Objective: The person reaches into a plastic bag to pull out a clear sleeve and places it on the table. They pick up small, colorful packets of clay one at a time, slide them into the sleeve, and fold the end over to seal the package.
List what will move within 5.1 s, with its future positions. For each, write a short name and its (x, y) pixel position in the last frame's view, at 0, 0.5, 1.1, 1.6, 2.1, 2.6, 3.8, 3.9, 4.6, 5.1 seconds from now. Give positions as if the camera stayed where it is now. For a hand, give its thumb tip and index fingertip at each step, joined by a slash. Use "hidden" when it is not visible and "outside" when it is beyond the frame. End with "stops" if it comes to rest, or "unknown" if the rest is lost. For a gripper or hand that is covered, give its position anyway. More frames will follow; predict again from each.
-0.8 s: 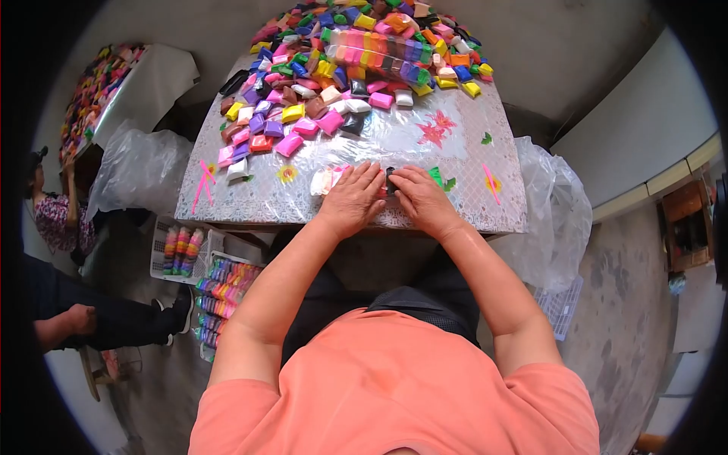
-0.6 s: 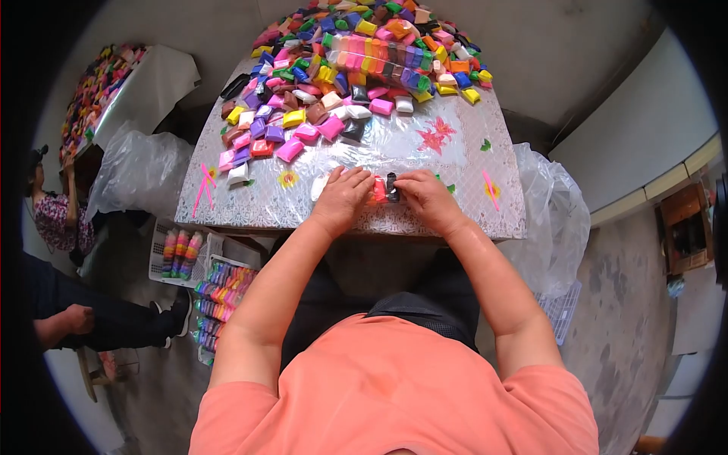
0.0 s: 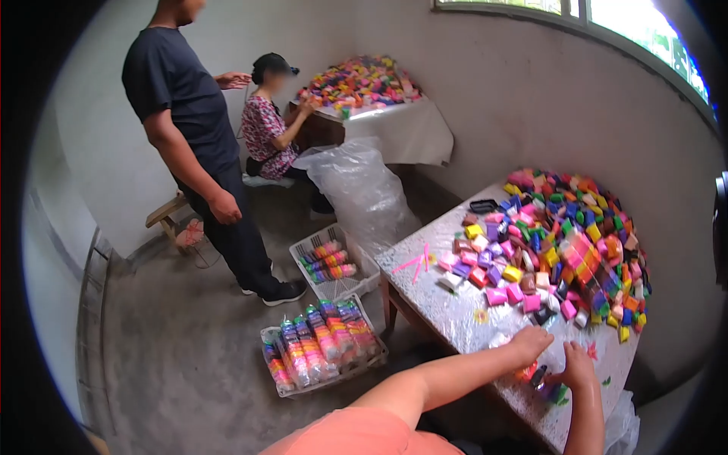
left hand: (536, 352)/(546, 341) (519, 359)/(538, 327) (520, 354)/(526, 324) (516, 342)/(518, 333) (512, 348)/(519, 346) (503, 348)/(518, 348) (480, 341)/(494, 335) (499, 350)/(509, 341) (506, 373)/(517, 352) (485, 358)/(495, 337)
right hand: (549, 384)/(569, 343) (548, 385)/(570, 347) (549, 382)/(569, 358) (562, 379)/(567, 376) (567, 384)/(566, 384) (566, 390)/(563, 388) (575, 407)/(574, 398) (566, 396)/(566, 387) (536, 396)/(548, 378) (549, 413)/(569, 399)

